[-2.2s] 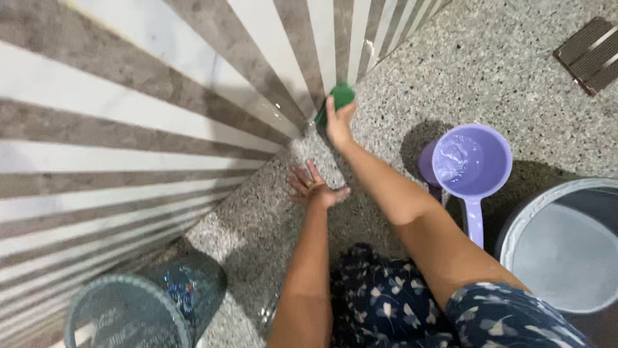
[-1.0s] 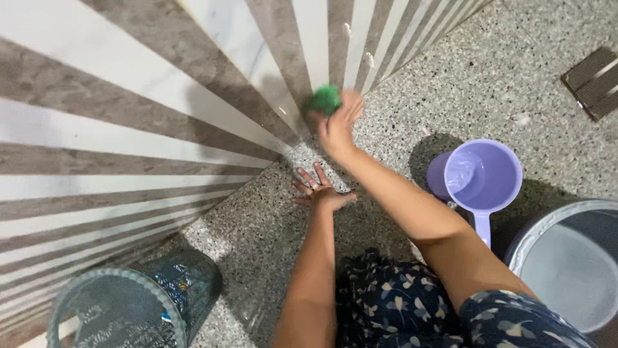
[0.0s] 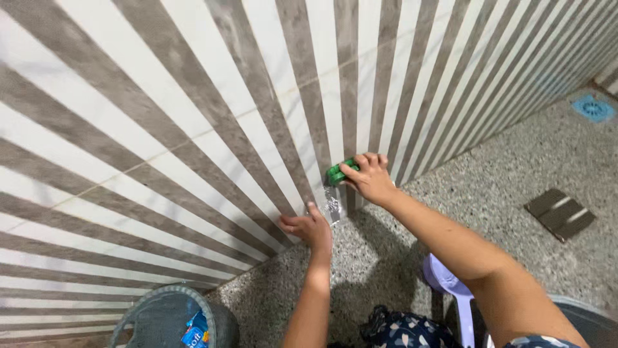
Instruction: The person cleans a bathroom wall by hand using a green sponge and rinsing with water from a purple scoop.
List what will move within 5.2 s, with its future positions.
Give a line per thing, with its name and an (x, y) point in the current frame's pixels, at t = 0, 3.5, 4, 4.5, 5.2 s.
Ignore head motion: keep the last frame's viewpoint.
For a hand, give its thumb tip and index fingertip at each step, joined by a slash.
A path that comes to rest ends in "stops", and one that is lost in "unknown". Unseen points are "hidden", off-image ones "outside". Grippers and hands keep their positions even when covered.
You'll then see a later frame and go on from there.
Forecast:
green scrubbing sponge: (343, 171) hidden hidden outside (118, 23)
left hand: (315, 205)/(281, 213) (253, 130)/(198, 108) (253, 140)/(201, 109) (234, 133)/(180, 100) (217, 120)/(111, 78)

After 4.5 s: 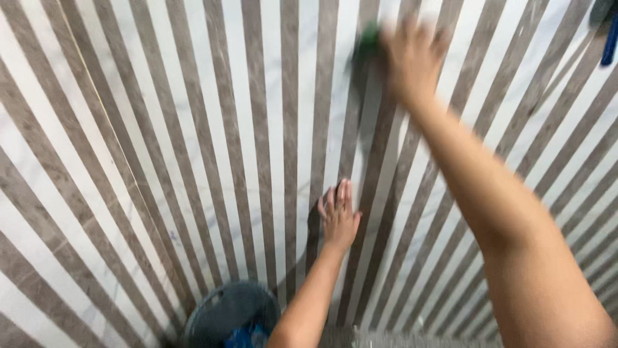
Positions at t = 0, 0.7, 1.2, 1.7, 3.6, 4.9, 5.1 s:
green scrubbing sponge: (371, 43) (349, 141) (349, 167) (334, 171) (307, 65) (357, 159) (351, 159)
left hand: (362, 214)/(347, 182) (359, 201)/(326, 160) (353, 204)/(325, 165) (350, 208)/(306, 178) (334, 210)/(310, 185) (358, 230)/(338, 203) (361, 242)/(340, 216)
right hand: (390, 73)/(382, 42) (367, 133)/(339, 119) (358, 188)/(333, 161) (344, 169)/(314, 163) (327, 88)/(313, 75) (366, 151)/(342, 151) (383, 116)/(390, 101)

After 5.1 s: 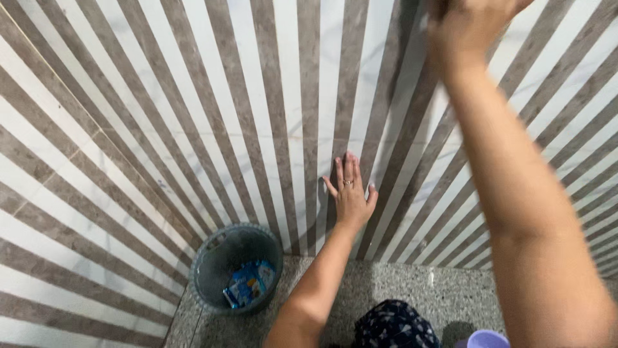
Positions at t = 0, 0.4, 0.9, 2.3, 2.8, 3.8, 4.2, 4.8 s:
green scrubbing sponge: (368, 88) (354, 87) (322, 165) (461, 313) (410, 279) (363, 239) (372, 249) (399, 269)
purple water scoop: (486, 340) (486, 340) (486, 340) outside outside (508, 338) (493, 164) (503, 331)
left hand: (370, 186)/(349, 157) (334, 193)/(304, 176) (316, 215)/(296, 202) (468, 312)/(462, 313) (416, 283)/(405, 279) (367, 250)/(356, 243) (375, 260)/(365, 252) (401, 280)/(392, 274)
right hand: (417, 28)/(431, 4) (359, 104)/(342, 96) (341, 170)/(303, 161) outside outside (518, 314)/(521, 320) (540, 179)/(531, 168) outside/(565, 343)

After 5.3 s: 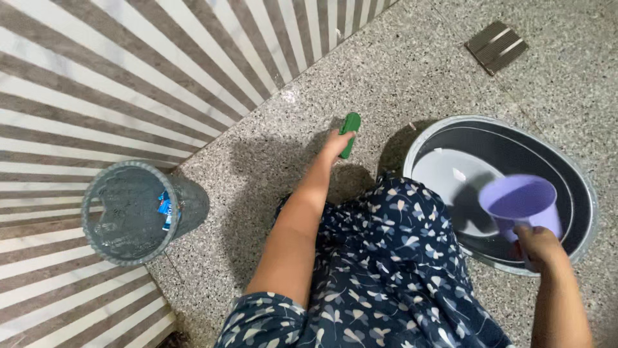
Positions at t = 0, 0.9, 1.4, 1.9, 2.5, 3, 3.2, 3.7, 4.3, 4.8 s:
green scrubbing sponge: (349, 133) (339, 76) (319, 2) (328, 100) (317, 102) (330, 45) (332, 32) (310, 44) (328, 50) (310, 111)
purple water scoop: (519, 206) (439, 131) (391, 13) (416, 72) (417, 63) stops
left hand: (354, 133)/(347, 134) (346, 89)/(328, 79) (321, 19)/(312, 13) (329, 104)/(327, 100) (303, 109)/(287, 98) (297, 100)/(281, 91) (297, 101)/(280, 92) (295, 106)/(278, 94) (289, 104)/(273, 93) (286, 100)/(271, 90)
right hand: (512, 225)/(515, 241) (467, 151)/(467, 148) (402, 40)/(405, 38) (379, 94)/(400, 83) (323, 107)/(327, 93) (335, 57)/(336, 36) (328, 52)/(335, 44) (318, 44)/(320, 46) (327, 69)/(324, 54) (307, 131)/(306, 106)

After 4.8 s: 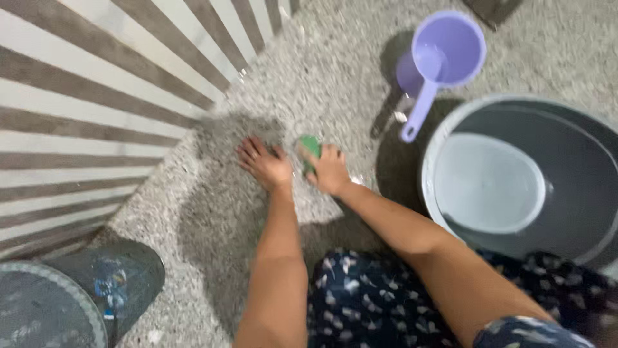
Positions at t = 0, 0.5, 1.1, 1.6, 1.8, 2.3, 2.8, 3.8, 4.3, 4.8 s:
green scrubbing sponge: (310, 152) (453, 210) outside outside outside outside outside outside stops
gray oval basin: (521, 184) (524, 196) (584, 129) (587, 93) (581, 91) outside outside outside stops
left hand: (272, 144)/(248, 135) (271, 152)/(247, 141) (428, 216)/(412, 185) (429, 166)/(410, 136) (424, 160)/(407, 132) (467, 137)/(437, 123) outside (614, 88)/(597, 73) (583, 81)/(564, 74) (545, 101)/(523, 93)
right hand: (311, 175)/(302, 146) (397, 208)/(402, 181) (511, 208)/(529, 192) (511, 178)/(518, 160) (509, 156)/(517, 147) (560, 145)/(568, 141) outside outside outside outside

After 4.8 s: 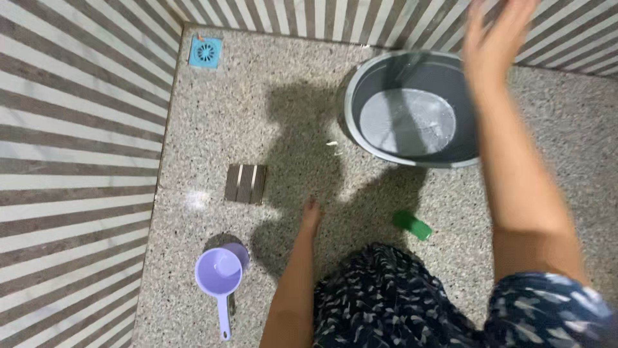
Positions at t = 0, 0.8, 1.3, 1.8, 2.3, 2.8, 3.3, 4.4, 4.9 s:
green scrubbing sponge: (412, 225) (444, 200) (355, 222) (346, 150) (311, 199) (298, 158) (273, 217) (240, 268) (240, 268)
purple water scoop: (221, 271) (221, 271) (221, 271) (221, 271) (221, 271) (221, 271) (221, 271) (231, 261) (244, 253)
left hand: (319, 200)/(311, 197) (336, 218)/(316, 214) (324, 222)/(313, 214) (324, 223)/(312, 218) (326, 226)/(311, 224) (324, 229)/(309, 227) (319, 232)/(302, 230) (288, 253)/(275, 254) (282, 256)/(272, 254)
right hand: (461, 21)/outside (445, 209)/(479, 192) (375, 219)/(375, 212) (364, 171)/(370, 158) (339, 157)/(350, 148) (330, 166)/(332, 154) (311, 208)/(303, 196) (286, 251)/(281, 241) (282, 265)/(270, 251)

